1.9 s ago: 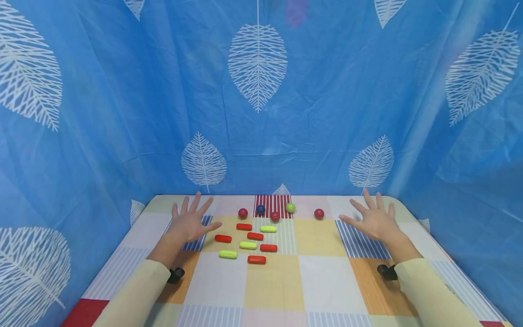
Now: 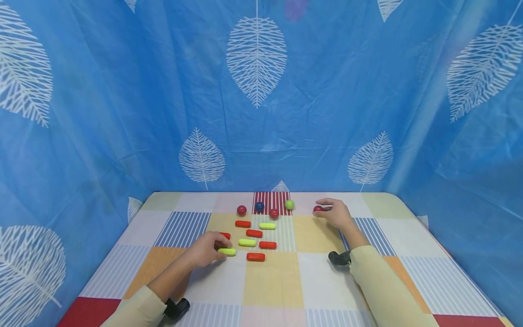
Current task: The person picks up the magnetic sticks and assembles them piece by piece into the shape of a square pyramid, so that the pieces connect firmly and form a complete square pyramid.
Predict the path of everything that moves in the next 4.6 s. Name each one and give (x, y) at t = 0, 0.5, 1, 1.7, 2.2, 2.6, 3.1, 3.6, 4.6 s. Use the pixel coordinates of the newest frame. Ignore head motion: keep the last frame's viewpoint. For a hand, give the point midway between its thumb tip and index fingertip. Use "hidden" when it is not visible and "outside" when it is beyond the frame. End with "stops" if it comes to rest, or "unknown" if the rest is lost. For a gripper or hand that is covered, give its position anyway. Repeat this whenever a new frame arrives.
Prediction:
yellow-green magnetic stick: (227, 252) (228, 252) (233, 251) (280, 257) (297, 264) (301, 268) (302, 269) (309, 263) (309, 259)
red magnetic ball: (318, 210) (318, 210) (321, 216) (318, 240) (320, 263) (319, 268) (318, 268) (325, 263) (324, 260)
left hand: (232, 254) (231, 255) (238, 254) (284, 262) (300, 269) (304, 272) (305, 274) (275, 227) (248, 207)
right hand: (318, 209) (318, 210) (321, 215) (319, 241) (320, 264) (320, 271) (318, 271) (325, 267) (325, 263)

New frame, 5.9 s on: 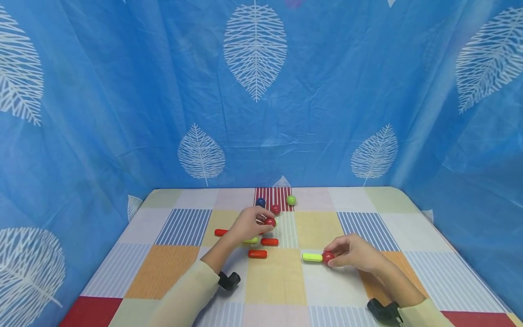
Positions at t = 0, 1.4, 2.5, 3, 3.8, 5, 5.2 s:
red magnetic ball: (328, 258) (322, 261) (326, 272) (326, 279) (319, 280) stops
red magnetic ball: (270, 223) (289, 259) (294, 257) (310, 248) stops
red magnetic stick: (257, 253) hidden (259, 254) (269, 252) (289, 252) (296, 247) (298, 247)
left hand: (276, 224) (295, 264) (266, 259) (275, 256) (294, 256) (300, 251) (301, 251)
right hand: (328, 261) (321, 264) (306, 263) (314, 260) stops

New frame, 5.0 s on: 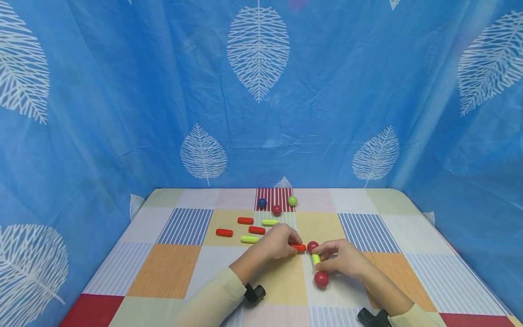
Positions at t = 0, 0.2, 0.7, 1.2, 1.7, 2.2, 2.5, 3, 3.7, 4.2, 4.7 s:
yellow-green magnetic stick: (316, 261) (316, 261) (317, 261) (323, 256) (322, 256) (323, 256) stops
red magnetic ball: (321, 279) (320, 280) (322, 279) (327, 273) (327, 273) stops
red magnetic ball: (312, 247) (312, 248) (313, 246) (318, 242) (318, 243) (319, 243) (320, 243) stops
red magnetic stick: (297, 248) (299, 248) (299, 247) (304, 242) (304, 242) (304, 242) (305, 242) (308, 241) stops
red magnetic ball: (276, 210) (276, 210) (276, 210) (276, 210) (276, 208) (277, 210) (280, 213) (289, 226) (291, 238) stops
left hand: (301, 252) (302, 252) (300, 241) (282, 210) (282, 209) (282, 212) (286, 215) (295, 228) (296, 240) (297, 241) (304, 242)
right hand: (315, 263) (315, 263) (316, 262) (321, 257) (322, 257) (322, 257) (322, 256) (326, 256) (326, 256) (327, 254) (322, 241)

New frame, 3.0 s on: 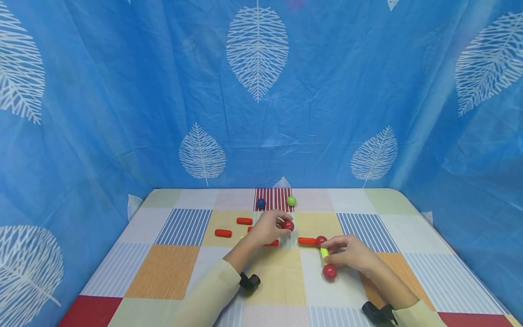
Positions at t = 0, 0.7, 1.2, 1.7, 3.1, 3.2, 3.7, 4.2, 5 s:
yellow-green magnetic stick: (325, 255) (326, 255) (325, 255) (326, 255) (307, 272) stops
red magnetic ball: (329, 272) (330, 271) (330, 271) (330, 272) (291, 271) stops
red magnetic ball: (321, 242) (322, 241) (321, 241) (322, 241) (324, 271) stops
red magnetic stick: (307, 241) (308, 241) (307, 240) (309, 241) (319, 255) stops
red magnetic ball: (288, 226) (290, 238) (293, 238) (293, 239) (317, 243) stops
left hand: (294, 228) (295, 240) (296, 241) (304, 242) (295, 275) (294, 275) (294, 276) (281, 251) (275, 244)
right hand: (325, 256) (325, 256) (326, 254) (321, 241) (323, 276) (323, 277) (322, 275) (324, 253) (315, 243)

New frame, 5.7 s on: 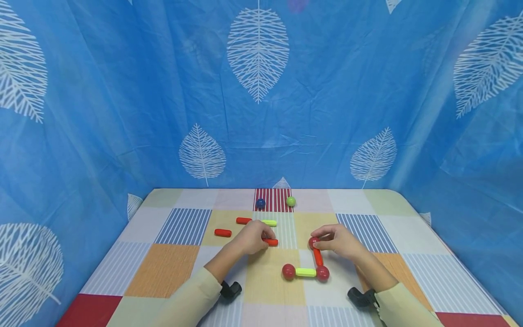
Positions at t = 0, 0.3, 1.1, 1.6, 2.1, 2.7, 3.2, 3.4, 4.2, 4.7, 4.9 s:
red magnetic stick: (270, 243) (270, 242) (282, 240) (294, 241) (299, 241) stops
left hand: (273, 246) (274, 246) (286, 243) (299, 245) (302, 245) (304, 246) (302, 229) (299, 214) (295, 202) stops

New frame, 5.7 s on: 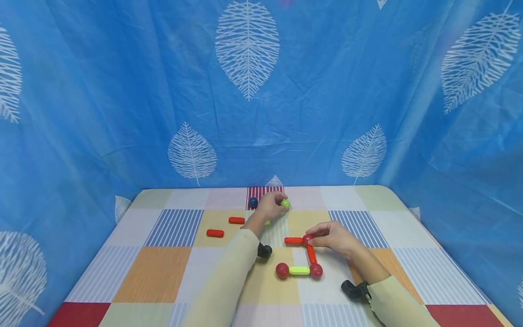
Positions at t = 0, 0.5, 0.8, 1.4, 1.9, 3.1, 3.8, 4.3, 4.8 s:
green magnetic ball: (285, 203) (285, 206) (286, 207) (283, 217) (278, 229) (278, 241) stops
left hand: (289, 204) (289, 206) (292, 208) (289, 219) (283, 231) (283, 245) (259, 234) (249, 243) (248, 245)

